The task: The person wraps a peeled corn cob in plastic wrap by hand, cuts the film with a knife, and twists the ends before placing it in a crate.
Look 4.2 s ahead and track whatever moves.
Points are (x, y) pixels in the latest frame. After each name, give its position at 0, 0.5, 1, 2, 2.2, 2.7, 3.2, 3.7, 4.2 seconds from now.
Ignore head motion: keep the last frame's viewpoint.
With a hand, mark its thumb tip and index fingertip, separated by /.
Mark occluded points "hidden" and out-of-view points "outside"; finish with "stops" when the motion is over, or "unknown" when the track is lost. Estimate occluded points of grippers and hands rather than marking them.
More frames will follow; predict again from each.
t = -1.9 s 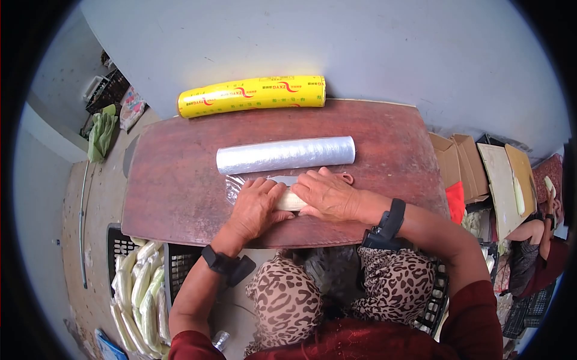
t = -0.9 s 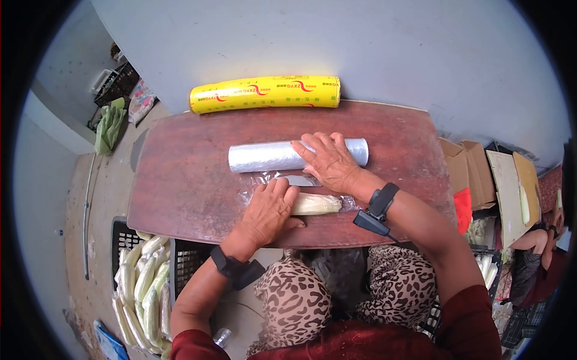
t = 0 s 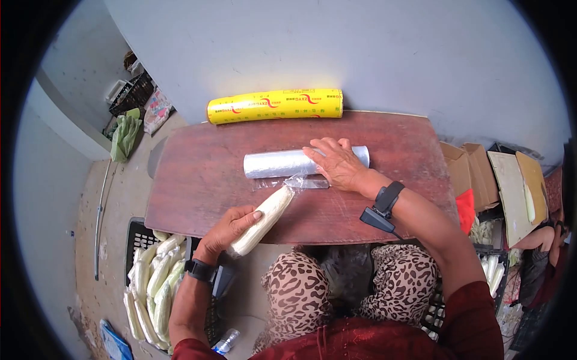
peeled corn cob in plastic wrap: (262, 220) (285, 200) (348, 244) (339, 250) (340, 251) (345, 253) (340, 249) (338, 248) (349, 249)
left hand: (260, 213)/(265, 219) (254, 186)/(297, 202) (375, 266)/(361, 199) (352, 267)/(353, 233) (355, 270)/(356, 234) (360, 272)/(357, 240) (353, 265)/(348, 225) (351, 263)/(346, 228) (358, 251)/(361, 220)
right hand: (318, 168)/(306, 149) (335, 191)/(303, 152) (383, 187)/(372, 182) (398, 198)/(384, 166) (383, 197)/(370, 177) (419, 166)/(419, 156) (420, 170)/(393, 182) (387, 184)/(388, 184) (393, 181)/(393, 181)

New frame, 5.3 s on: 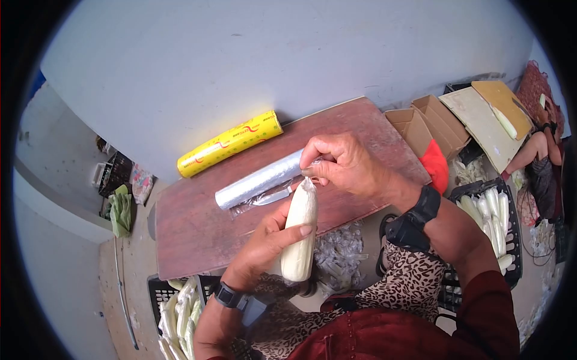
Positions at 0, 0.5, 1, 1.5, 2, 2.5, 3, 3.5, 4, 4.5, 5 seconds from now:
peeled corn cob in plastic wrap: (300, 230) (290, 238) (298, 237) (307, 232) (306, 229) (311, 232) (312, 232) (304, 235) (298, 239) (300, 242) (307, 239)
left hand: (311, 228)/(311, 205) (293, 221)/(303, 194) (313, 233)/(307, 194) (317, 232)/(316, 208) (321, 225)/(314, 202) (304, 202)/(320, 202) (302, 193)/(320, 203) (310, 203)/(316, 213) (322, 212)/(318, 213) (326, 216)/(325, 214) (315, 212)/(324, 210)
right hand: (305, 169)/(303, 167) (321, 147)/(320, 145) (310, 181)/(314, 181) (315, 177)/(313, 173) (321, 181)/(305, 164) (317, 188)/(300, 179) (312, 195)/(294, 183) (303, 180)/(319, 204) (306, 185)/(322, 197) (308, 198)/(321, 202) (315, 199)/(318, 201)

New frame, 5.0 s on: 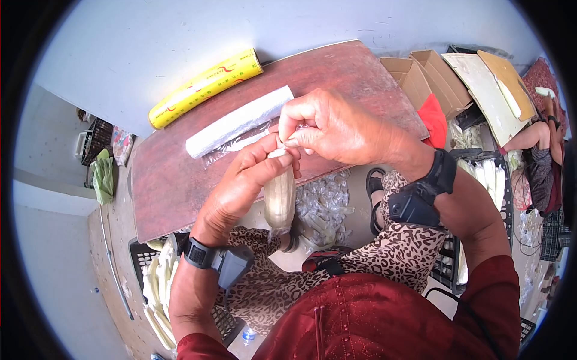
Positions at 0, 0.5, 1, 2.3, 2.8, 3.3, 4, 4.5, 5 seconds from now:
peeled corn cob in plastic wrap: (279, 189) (273, 182) (281, 184) (270, 162) (299, 146) (301, 166) (289, 122) (286, 144) (278, 157)
left hand: (289, 155)/(302, 153) (277, 139)/(288, 151) (306, 167)/(300, 140) (227, 120)/(237, 114) (295, 171)/(272, 122) (286, 180)/(284, 138) (286, 157)/(262, 136) (305, 183)/(279, 130) (308, 179)/(282, 135)
right hand: (291, 138)/(294, 141) (279, 108)/(297, 120) (282, 127)/(291, 143) (264, 175)/(251, 131) (301, 166)/(277, 132) (304, 183)/(293, 146) (327, 108)/(324, 71) (304, 142)/(299, 97) (285, 143)/(281, 133)

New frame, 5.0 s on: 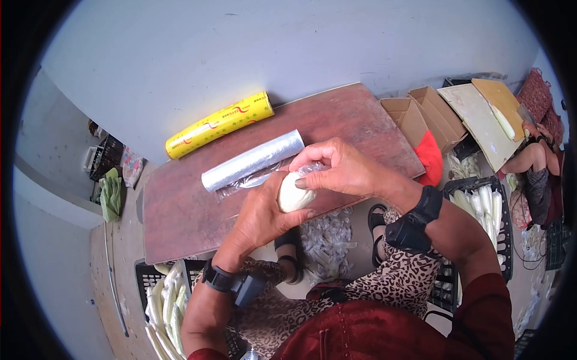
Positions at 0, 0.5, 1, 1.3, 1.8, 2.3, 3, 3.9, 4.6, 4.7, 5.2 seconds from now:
peeled corn cob in plastic wrap: (291, 196) (293, 196) (287, 194) (290, 195) (291, 196) (289, 191) (283, 185) (284, 187) (279, 185) (280, 184) (285, 184)
left hand: (316, 215)/(294, 177) (318, 216)/(303, 182) (303, 211)/(287, 183) (309, 213)/(290, 178) (309, 215)/(289, 187) (305, 208)/(285, 177) (294, 198)/(272, 168) (302, 203)/(282, 170) (298, 198)/(274, 169) (297, 199)/(273, 168) (301, 199)/(279, 167)
right hand: (298, 184)/(294, 176) (316, 151)/(317, 150) (313, 137)/(325, 147) (313, 166)/(321, 164) (315, 161)/(319, 156) (329, 124)/(330, 121) (323, 158)/(318, 153) (320, 175)/(312, 147) (323, 141)/(325, 133) (317, 153)/(318, 142) (316, 160)/(320, 157)

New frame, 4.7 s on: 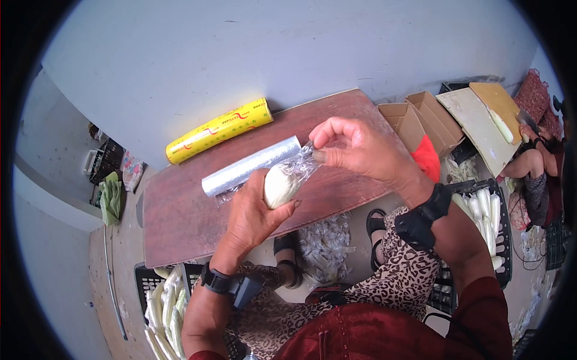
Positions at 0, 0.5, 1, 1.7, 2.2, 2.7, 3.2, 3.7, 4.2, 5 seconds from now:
peeled corn cob in plastic wrap: (279, 190) (285, 189) (283, 200) (281, 220) (271, 218) (281, 226) (288, 207) (286, 210) (293, 194) (299, 200)
left hand: (296, 204)/(273, 174) (300, 205)/(279, 173) (303, 215)/(288, 188) (306, 225)/(303, 200) (284, 218)/(291, 204) (288, 228)/(306, 217) (302, 207)/(298, 181) (300, 211)/(301, 186) (308, 212)/(296, 180) (286, 187)/(294, 170)
right hand: (316, 159)/(317, 149) (315, 166)/(318, 163) (325, 201)/(295, 129) (319, 186)/(301, 168) (334, 152)/(323, 113) (310, 196)/(290, 183) (308, 164)/(312, 164) (306, 166)/(310, 165) (313, 170)/(318, 168) (314, 152)/(307, 148)

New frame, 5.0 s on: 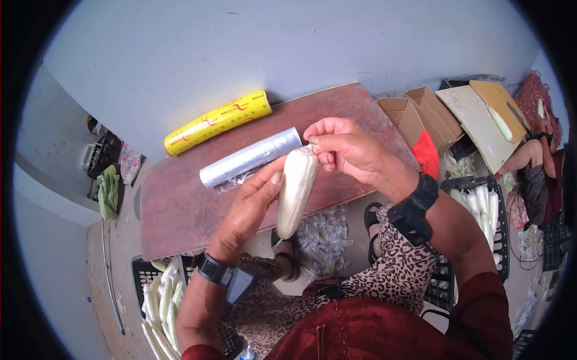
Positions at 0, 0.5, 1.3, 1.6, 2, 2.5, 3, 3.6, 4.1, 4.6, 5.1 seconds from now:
peeled corn cob in plastic wrap: (297, 190) (297, 200) (279, 203) (285, 199) (288, 199) (282, 199) (288, 180) (286, 167) (292, 177) (287, 196) (286, 189)
left hand: (284, 176)/(292, 159) (292, 192)/(314, 168) (281, 189)/(298, 186) (294, 193)/(303, 181) (302, 201)/(304, 177) (296, 199)/(298, 177) (300, 198)/(284, 168) (293, 180)/(277, 145) (307, 195)/(296, 164) (306, 204)/(307, 183) (307, 186)/(303, 172)
right hand: (312, 141)/(305, 137) (307, 149)/(300, 142) (311, 173)/(298, 165) (308, 159)/(308, 157) (311, 158)/(303, 146) (312, 162)/(308, 161) (315, 158)/(320, 160) (315, 153)/(316, 159) (308, 162)/(320, 174) (303, 165)/(305, 158) (295, 143)/(302, 145)

